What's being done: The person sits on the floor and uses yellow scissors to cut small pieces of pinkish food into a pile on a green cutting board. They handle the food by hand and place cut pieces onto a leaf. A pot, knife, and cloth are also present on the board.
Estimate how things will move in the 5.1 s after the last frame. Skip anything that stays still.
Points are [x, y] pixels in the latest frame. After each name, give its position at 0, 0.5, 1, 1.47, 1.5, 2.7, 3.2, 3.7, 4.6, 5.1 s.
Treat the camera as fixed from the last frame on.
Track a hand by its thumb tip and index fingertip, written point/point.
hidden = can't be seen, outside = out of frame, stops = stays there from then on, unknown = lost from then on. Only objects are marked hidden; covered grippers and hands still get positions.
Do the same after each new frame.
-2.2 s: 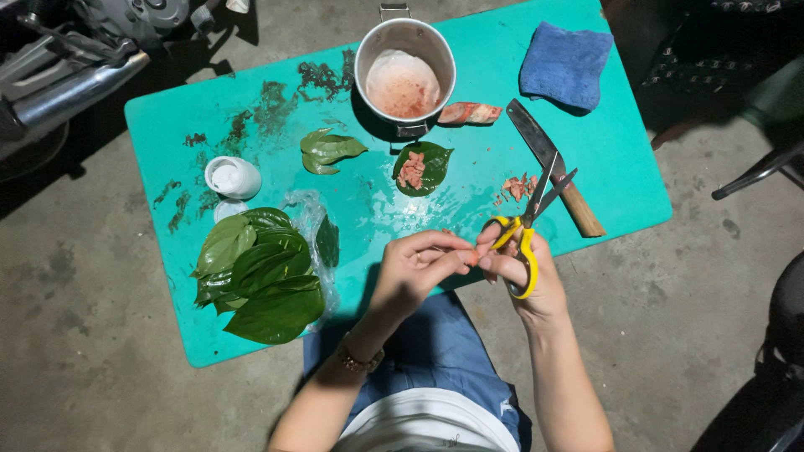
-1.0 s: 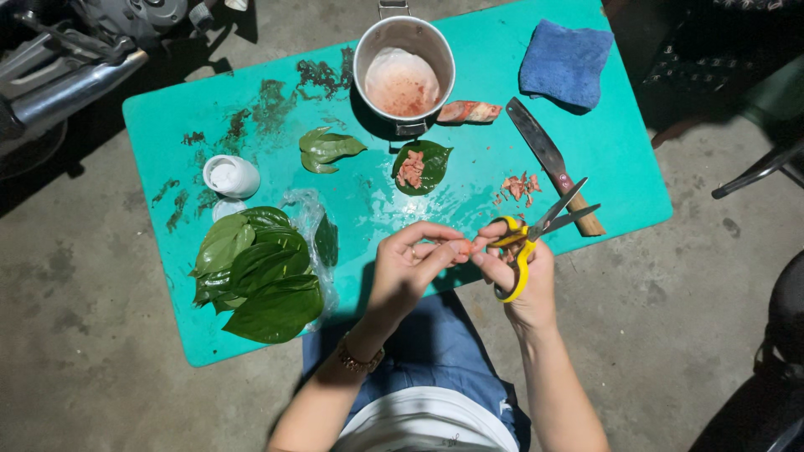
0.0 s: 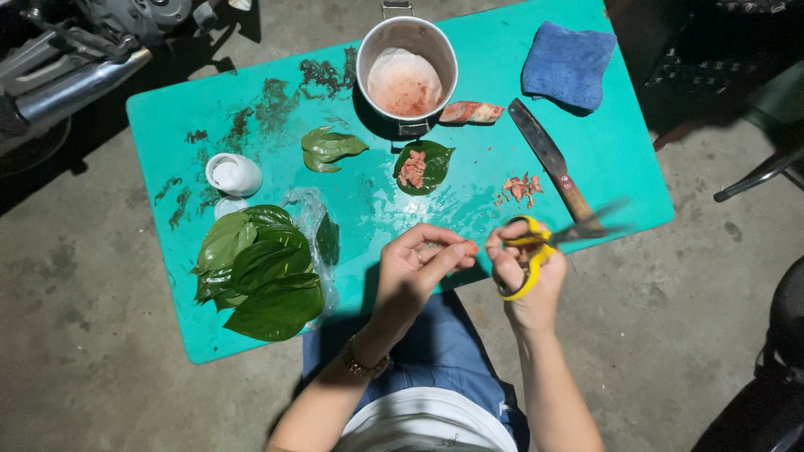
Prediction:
yellow-handled scissors: [544, 242] [497, 276] [535, 245] [530, 242] [530, 241] [523, 258] [547, 240] [542, 226] [547, 245] [550, 220]
small pinkish food piece: hidden hidden hidden hidden hidden hidden [453, 228] [484, 229] [476, 235] [472, 219]
left hand: [459, 251]/[459, 242] [458, 254]/[459, 224] [465, 258]/[465, 246] [455, 248]/[455, 236] [451, 245]/[452, 235] [447, 243]/[445, 238] [449, 225]/[449, 221] [474, 233]/[475, 226] [467, 239]/[474, 228] [469, 228]/[465, 217]
right hand: [494, 250]/[506, 235] [494, 305]/[466, 283] [487, 267]/[492, 243] [487, 255]/[495, 233] [488, 253]/[495, 232] [498, 275]/[492, 269] [512, 253]/[514, 242] [495, 243]/[502, 220] [500, 238]/[517, 219] [497, 231]/[512, 208]

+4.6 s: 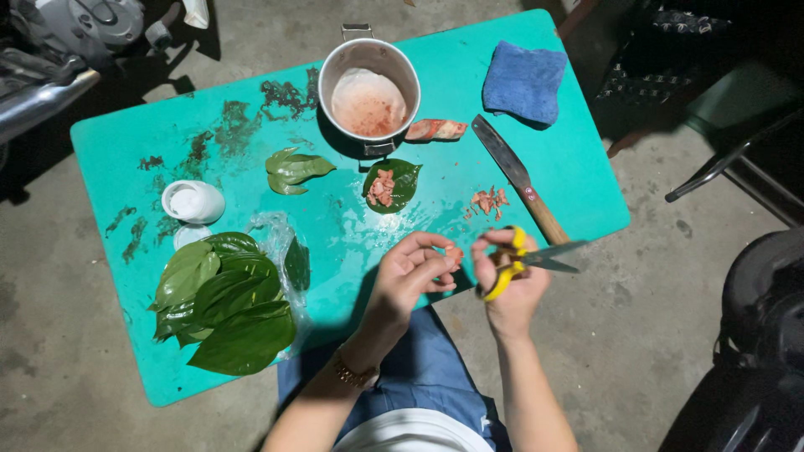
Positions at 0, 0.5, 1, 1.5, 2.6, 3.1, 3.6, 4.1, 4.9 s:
yellow-handled scissors: [521, 260] [523, 236] [511, 223] [507, 225] [513, 260] [533, 253] [471, 285] [460, 281] [459, 280]
small pinkish food piece: [454, 254] [449, 239] [454, 247] [452, 250] [460, 262] [466, 268] [449, 247] stops
left hand: [445, 258]/[451, 247] [447, 248]/[442, 237] [453, 256]/[449, 244] [452, 259]/[447, 246] [451, 268]/[450, 258] [453, 272]/[456, 266] [444, 256]/[441, 238] [447, 258]/[440, 244] [441, 257]/[435, 243]
right hand: [477, 256]/[492, 236] [474, 249]/[486, 225] [470, 253]/[471, 231] [467, 256]/[468, 233] [470, 270]/[481, 246] [479, 275]/[488, 252] [457, 323]/[441, 284] [450, 319]/[441, 295] [449, 318]/[457, 307]

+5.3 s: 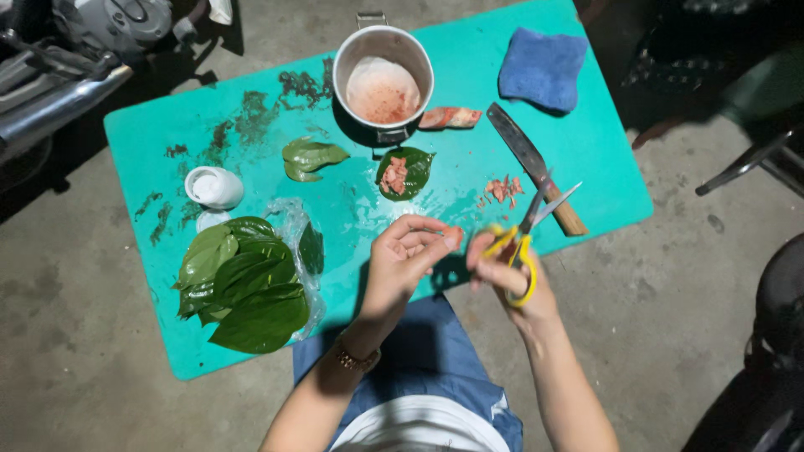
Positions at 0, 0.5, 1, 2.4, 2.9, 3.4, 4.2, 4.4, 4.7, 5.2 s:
yellow-handled scissors: [524, 234] [516, 214] [512, 269] [531, 220] [528, 219] [528, 223] [534, 233] [535, 233] [536, 236] [514, 249]
small pinkish food piece: [454, 236] [465, 244] [465, 243] [466, 248] [465, 245] [464, 246] [465, 248] [467, 251] [469, 254] [461, 245]
left hand: [451, 241]/[444, 230] [453, 250]/[453, 238] [451, 247]/[451, 240] [453, 247]/[460, 235] [456, 247]/[460, 230] [459, 252]/[460, 235] [452, 250]/[462, 237] [453, 252]/[462, 240] [453, 253]/[466, 243] [451, 245]/[457, 234]
right hand: [483, 270]/[475, 254] [474, 250]/[475, 230] [471, 248]/[491, 237] [481, 250]/[491, 233] [478, 248]/[487, 236] [477, 253]/[489, 237] [476, 258]/[493, 241] [477, 260]/[496, 244] [481, 260]/[501, 247] [485, 278]/[478, 254]

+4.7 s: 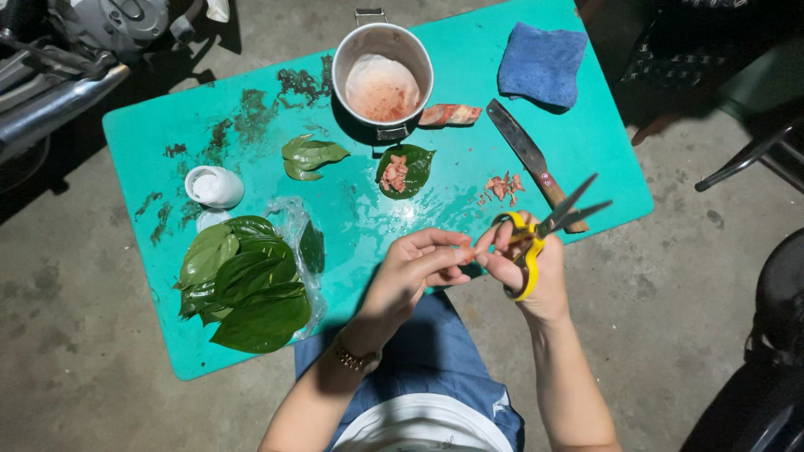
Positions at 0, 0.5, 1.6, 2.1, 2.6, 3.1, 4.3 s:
yellow-handled scissors: [536, 235] [514, 247] [478, 275] [478, 273] [476, 271] [477, 276] [534, 266]
right hand: [481, 258]/[501, 245] [486, 276]/[479, 252] [474, 312]/[455, 294] [468, 310]/[467, 298] [465, 308]/[470, 298] [470, 312]/[459, 289] [482, 251]/[508, 241]

